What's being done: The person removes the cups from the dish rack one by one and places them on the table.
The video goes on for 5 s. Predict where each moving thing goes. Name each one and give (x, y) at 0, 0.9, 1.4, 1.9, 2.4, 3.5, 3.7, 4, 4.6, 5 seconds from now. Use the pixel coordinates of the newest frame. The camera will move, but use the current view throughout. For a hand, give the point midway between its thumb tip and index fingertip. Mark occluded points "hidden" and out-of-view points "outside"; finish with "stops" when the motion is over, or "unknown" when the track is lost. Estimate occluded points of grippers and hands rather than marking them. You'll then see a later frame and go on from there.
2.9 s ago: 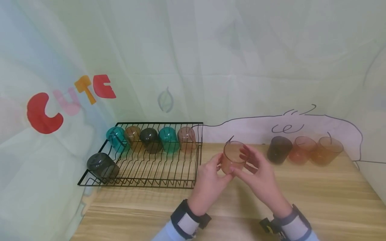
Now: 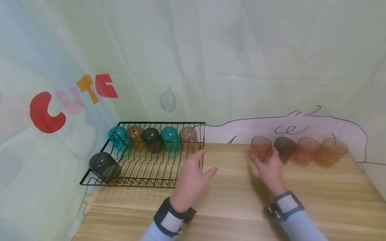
dark gray cup: (105, 167) (105, 167) (105, 167) (105, 166) (105, 166) (124, 166) (126, 160) (136, 153) (175, 149) (195, 152)
left hand: (204, 157) (140, 148) (126, 149) (115, 150) (111, 153) (123, 154) (125, 150) (135, 145) (168, 145) (186, 151)
right hand: (254, 149) (258, 155) (251, 164) (250, 170) (250, 172) (246, 172) (246, 171) (246, 169) (245, 165) (241, 163)

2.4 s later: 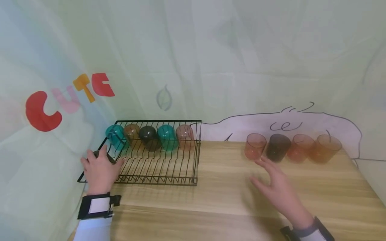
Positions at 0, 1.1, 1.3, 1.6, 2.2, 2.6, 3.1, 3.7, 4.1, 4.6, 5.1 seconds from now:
dark gray cup: (101, 163) (120, 163) (122, 157) (132, 150) (170, 145) (190, 148) (210, 150) (224, 154) (226, 153) (229, 154) (232, 158)
left hand: (108, 151) (120, 152) (122, 148) (131, 143) (164, 142) (181, 148) (199, 154) (211, 158) (215, 156) (219, 159) (223, 160)
right hand: (244, 168) (241, 168) (241, 167) (241, 165) (239, 161) (236, 159) (232, 160) (228, 158) stops

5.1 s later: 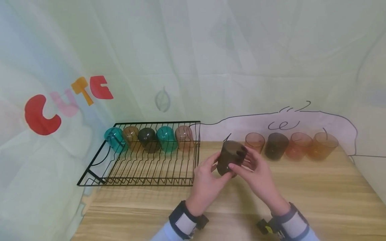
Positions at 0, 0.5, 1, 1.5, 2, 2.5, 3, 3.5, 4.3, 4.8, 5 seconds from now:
dark gray cup: (231, 158) (229, 158) (225, 157) (229, 147) (233, 145) stops
left hand: (222, 160) (218, 160) (213, 159) (209, 158) (207, 157) (207, 158) (202, 157) (186, 142) (185, 134) stops
right hand: (228, 155) (224, 156) (220, 155) (223, 145) (226, 143) (227, 142) (228, 145) (232, 153) (230, 158) (223, 165) (222, 166)

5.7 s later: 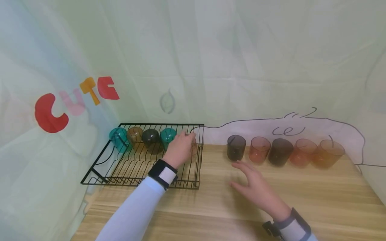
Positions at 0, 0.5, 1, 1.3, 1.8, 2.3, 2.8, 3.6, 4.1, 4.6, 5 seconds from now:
translucent pink cup: (188, 143) (187, 145) (188, 145) (197, 145) (204, 145) (220, 151) (224, 156) (227, 160) (229, 162) (246, 162) (277, 160)
left hand: (186, 142) (184, 144) (185, 146) (192, 141) (194, 145) (207, 155) (216, 158) (222, 164) (222, 166) (208, 161) (196, 154)
right hand: (223, 172) (223, 171) (223, 169) (225, 166) (226, 163) (227, 160) (229, 156) (224, 156) (225, 159) (242, 158) (272, 156)

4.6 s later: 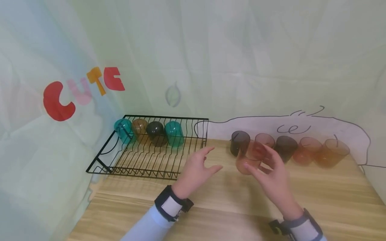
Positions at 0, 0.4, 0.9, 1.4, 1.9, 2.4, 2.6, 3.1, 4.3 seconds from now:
translucent pink cup: (250, 158) (282, 158) (320, 165) (338, 170) stops
left hand: (211, 155) (199, 149) (191, 146) (189, 147) (187, 147) (180, 142) (175, 137) (174, 130) (176, 132)
right hand: (245, 154) (276, 154) (314, 165) (334, 168) (335, 168) (340, 166) (341, 159) (282, 149) (217, 167)

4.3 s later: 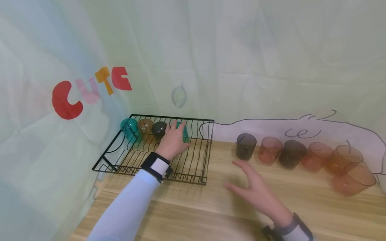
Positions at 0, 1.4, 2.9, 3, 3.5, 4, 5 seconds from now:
translucent teal cup: (180, 134) (184, 140) (227, 144) (230, 146) (233, 152) (235, 155) (245, 160)
left hand: (181, 133) (182, 135) (213, 149) (216, 152) (222, 154) (226, 158) (225, 162)
right hand: (221, 170) (215, 169) (234, 155) (234, 154) (235, 154) (233, 154) (240, 157)

